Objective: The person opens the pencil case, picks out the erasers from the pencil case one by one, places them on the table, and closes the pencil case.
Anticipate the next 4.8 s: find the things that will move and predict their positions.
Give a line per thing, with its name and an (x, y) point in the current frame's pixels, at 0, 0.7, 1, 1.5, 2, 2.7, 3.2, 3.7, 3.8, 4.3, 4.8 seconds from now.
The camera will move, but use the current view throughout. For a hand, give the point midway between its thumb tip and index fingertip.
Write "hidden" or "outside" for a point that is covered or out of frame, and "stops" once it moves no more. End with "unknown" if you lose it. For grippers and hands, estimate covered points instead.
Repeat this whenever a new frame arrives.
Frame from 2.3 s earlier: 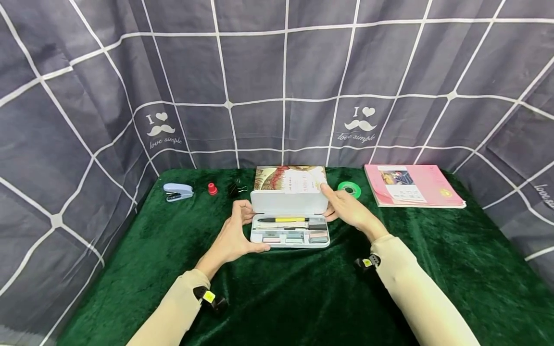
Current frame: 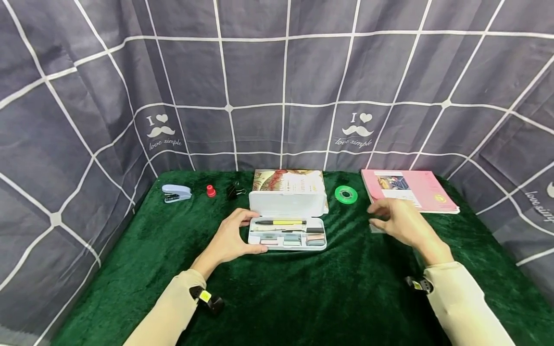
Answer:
black eraser: (315, 230) (313, 229) (316, 224) (378, 227) (381, 241) stops
salmon pink eraser: (315, 236) (315, 236) (315, 236) (315, 236) (315, 236) (314, 236) (314, 235) (360, 221) (372, 229) (388, 258) (391, 265)
right hand: (371, 219) (312, 229) (319, 223) (379, 228) (381, 246) (314, 233) (312, 236) (362, 223) (374, 232) (390, 261) (379, 253)

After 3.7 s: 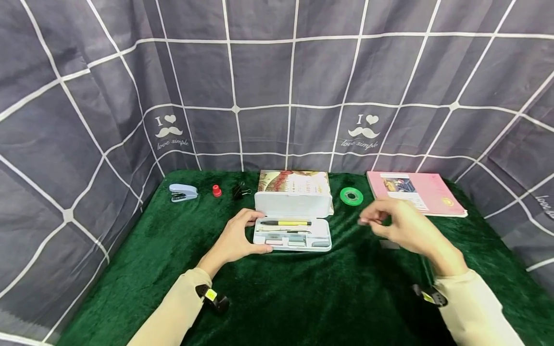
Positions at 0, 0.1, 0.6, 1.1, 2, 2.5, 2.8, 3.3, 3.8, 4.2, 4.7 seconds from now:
salmon pink eraser: (365, 222) (378, 231) (394, 260) (397, 267) stops
rounded blue-gray eraser: (320, 244) (320, 244) (320, 244) (320, 244) (318, 243) (355, 233) (394, 260) (402, 289) stops
right hand: (368, 225) (380, 234) (396, 263) (385, 254) (319, 245) (356, 234) (397, 263) (401, 295) (368, 250) (313, 229) (298, 241)

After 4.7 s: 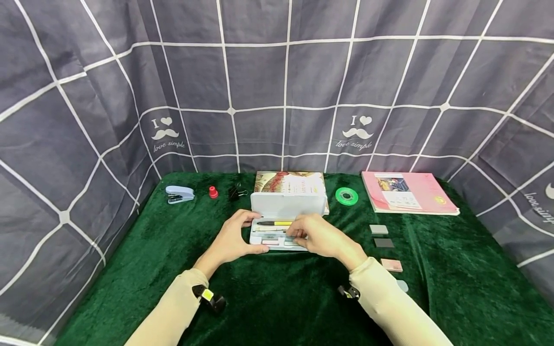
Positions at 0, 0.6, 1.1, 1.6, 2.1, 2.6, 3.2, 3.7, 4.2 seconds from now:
small light blue eraser: (293, 237) (310, 221) (355, 216) (352, 230) stops
pale mint eraser: (292, 242) (292, 242) (292, 242) (292, 242) (292, 242) (292, 242) (291, 240) (289, 239) (337, 217)
right hand: (294, 240) (313, 223) (356, 218) (353, 232) (347, 225) (302, 225) (289, 245) (292, 241) (338, 220)

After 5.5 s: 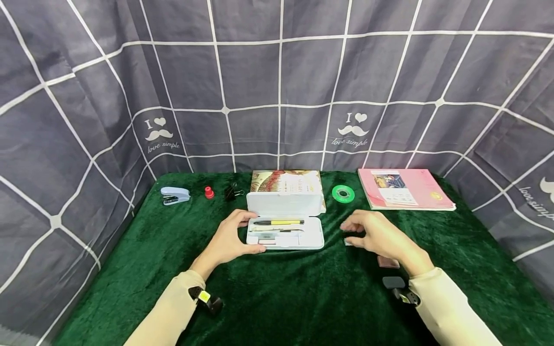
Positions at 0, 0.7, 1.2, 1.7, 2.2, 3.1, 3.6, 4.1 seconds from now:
rectangular blue-gray eraser: (267, 236) (266, 237) (267, 234) (319, 208) (354, 249) (357, 258) stops
right hand: (346, 235) (270, 234) (269, 236) (323, 211) (358, 250) (324, 228) (271, 229) (268, 243)

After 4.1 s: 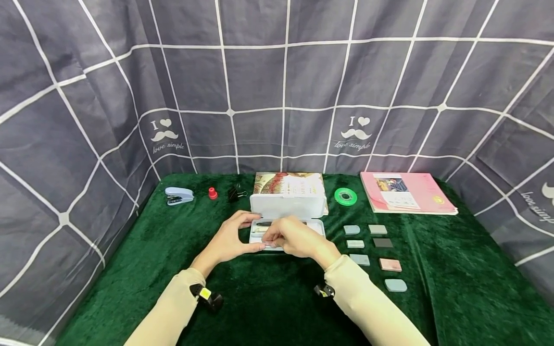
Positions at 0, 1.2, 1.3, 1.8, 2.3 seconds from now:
pale pink eraser: (270, 242) (349, 216) (358, 227) (366, 278) (366, 285)
right hand: (270, 243) (349, 220) (359, 229) (366, 282) (355, 260)

